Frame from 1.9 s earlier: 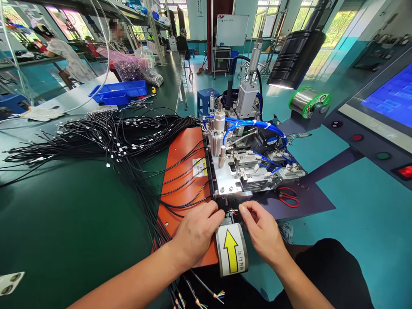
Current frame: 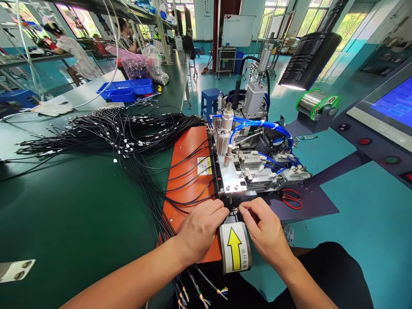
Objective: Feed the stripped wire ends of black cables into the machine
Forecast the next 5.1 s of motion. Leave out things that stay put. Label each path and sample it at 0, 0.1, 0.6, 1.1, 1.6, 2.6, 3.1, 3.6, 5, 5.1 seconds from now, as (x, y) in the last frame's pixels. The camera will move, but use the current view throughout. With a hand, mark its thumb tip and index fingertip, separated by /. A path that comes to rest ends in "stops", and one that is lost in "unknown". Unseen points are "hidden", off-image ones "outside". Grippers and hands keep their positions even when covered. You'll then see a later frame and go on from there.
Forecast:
black cable with stripped end: hidden hidden hidden hidden (231, 266) (236, 215) (235, 211) stops
left hand: (223, 215)/(228, 218) (223, 215)/(228, 218) (219, 215)/(222, 218) (217, 218)/(222, 219) (240, 244)/(240, 246) (232, 222)/(235, 224) (230, 219)/(231, 226) (231, 219)/(231, 227) stops
right hand: (244, 208)/(239, 211) (243, 207)/(239, 212) (242, 205)/(240, 214) (245, 225)/(239, 229) (226, 269)/(226, 284) (252, 227)/(251, 215) (251, 227)/(245, 213) (251, 230)/(244, 214) (249, 222)/(242, 215) (250, 224)/(242, 215)

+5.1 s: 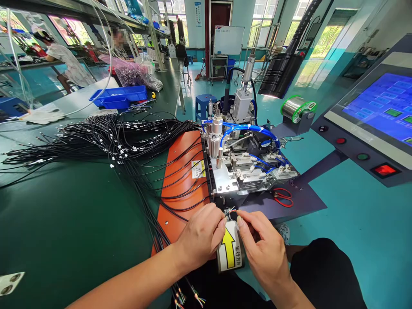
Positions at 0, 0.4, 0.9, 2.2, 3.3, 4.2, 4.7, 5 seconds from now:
right hand: (242, 221)/(234, 214) (241, 220)/(235, 213) (236, 215)/(234, 216) (244, 207)/(242, 215) (241, 213)/(234, 212) (244, 219)/(238, 216) (240, 211)/(235, 211) (237, 207)/(236, 212)

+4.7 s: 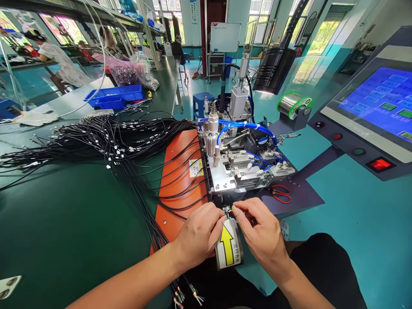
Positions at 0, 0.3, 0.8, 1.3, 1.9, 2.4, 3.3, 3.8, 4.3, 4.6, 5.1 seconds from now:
left hand: (224, 219)/(226, 222) (223, 219)/(225, 223) (224, 219)/(226, 223) (224, 220)/(225, 222) (217, 216)/(226, 212) (215, 216)/(226, 213) stops
right hand: (237, 209)/(232, 209) (235, 205)/(234, 210) (234, 207)/(232, 217) (234, 205)/(235, 217) (233, 202)/(231, 211) stops

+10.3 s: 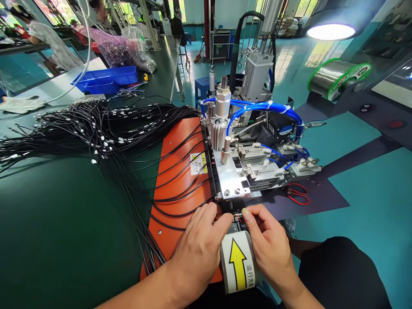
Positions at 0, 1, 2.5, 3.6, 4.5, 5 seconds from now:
left hand: (220, 227)/(231, 224) (222, 227)/(231, 224) (223, 228)/(231, 229) (224, 227)/(232, 227) (223, 228)/(231, 228) (216, 226)/(222, 229)
right hand: (246, 213)/(242, 218) (244, 212)/(242, 220) (240, 220)/(239, 230) (244, 212)/(240, 215) (241, 208)/(240, 219) (240, 206)/(242, 221)

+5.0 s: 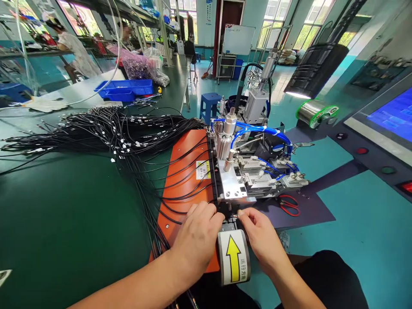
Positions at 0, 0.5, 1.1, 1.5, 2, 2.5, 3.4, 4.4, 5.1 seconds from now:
black cable with stripped end: (230, 216) (206, 205) stops
black cable with stripped end: hidden hidden (218, 248) (208, 231) (238, 229) (235, 223) stops
bunch of black cables: (154, 226) (154, 226) (165, 209) (192, 247) (171, 221) stops
left hand: (217, 223)/(221, 226) (246, 263)/(247, 263) (208, 247)/(209, 247) (189, 222)/(193, 233) (236, 234)/(239, 234) (233, 230)/(231, 237) stops
right hand: (238, 207)/(238, 222) (184, 266)/(183, 278) (212, 255)/(214, 273) (205, 286)/(207, 287) (258, 253)/(253, 244) (254, 227)/(248, 220) (251, 237)/(243, 222) (252, 220)/(247, 218) (243, 219)/(239, 223)

